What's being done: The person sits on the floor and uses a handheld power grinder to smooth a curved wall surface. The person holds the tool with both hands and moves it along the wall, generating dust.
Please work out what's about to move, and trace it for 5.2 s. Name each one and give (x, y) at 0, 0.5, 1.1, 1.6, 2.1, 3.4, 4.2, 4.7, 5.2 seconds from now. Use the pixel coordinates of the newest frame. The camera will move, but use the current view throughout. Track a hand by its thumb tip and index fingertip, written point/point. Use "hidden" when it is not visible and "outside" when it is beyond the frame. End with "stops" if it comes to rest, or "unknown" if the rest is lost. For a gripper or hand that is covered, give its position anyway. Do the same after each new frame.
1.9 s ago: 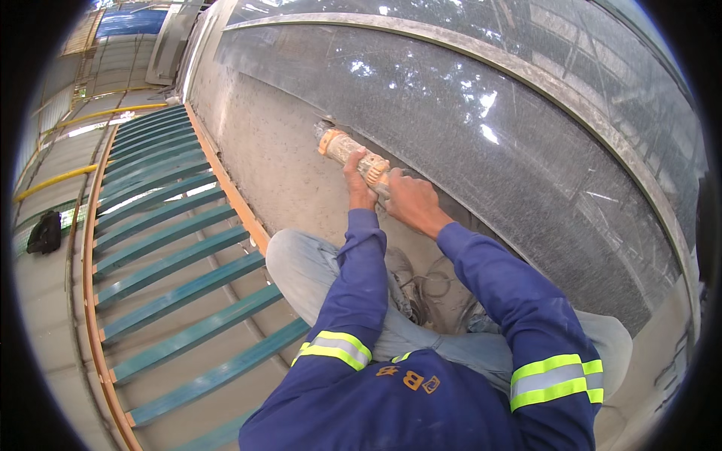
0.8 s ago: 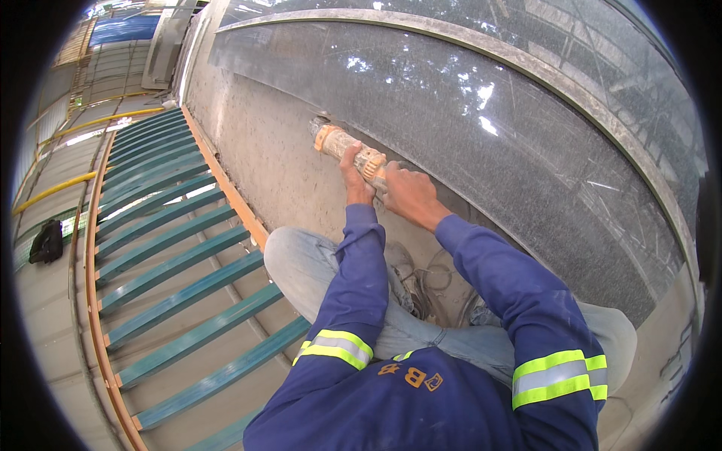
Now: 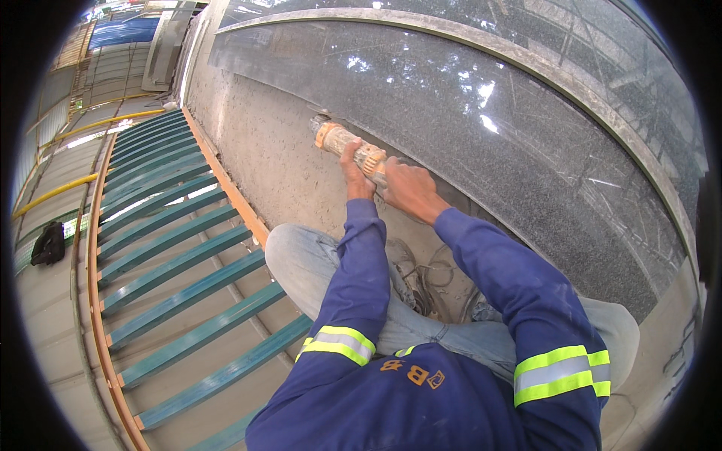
orange handheld power grinder: (347, 148) (349, 148) (348, 147) (351, 148) (332, 159) (359, 153) (341, 179) (355, 134) (350, 163)
left hand: (357, 141)/(361, 140) (359, 142)/(362, 141) (358, 140)/(361, 141) (360, 143)/(364, 143) (337, 150)/(344, 148) (368, 144)/(369, 145) (347, 165)/(350, 161) (370, 121)/(371, 124) (360, 146)/(364, 149)
right hand: (392, 189)/(398, 174) (398, 191)/(400, 175) (393, 191)/(397, 173) (397, 191)/(403, 176) (381, 191)/(386, 175) (402, 193)/(417, 168) (398, 211)/(404, 189) (406, 189)/(417, 175) (398, 195)/(408, 177)

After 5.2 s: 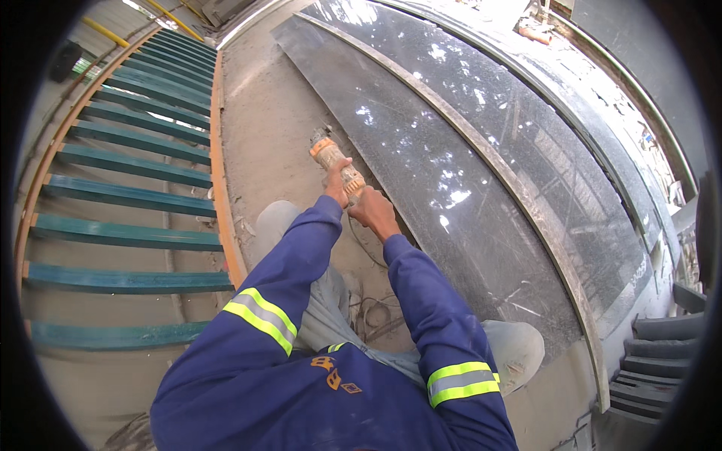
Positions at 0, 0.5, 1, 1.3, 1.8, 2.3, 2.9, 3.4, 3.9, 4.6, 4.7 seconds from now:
orange handheld power grinder: (336, 166) (337, 157) (341, 150) (343, 154) (345, 158) stops
right hand: (356, 206)/(369, 199) (348, 197)/(363, 192) (352, 189)/(365, 186) (352, 193)/(367, 187) (354, 195)/(368, 190) (353, 198)/(367, 193) stops

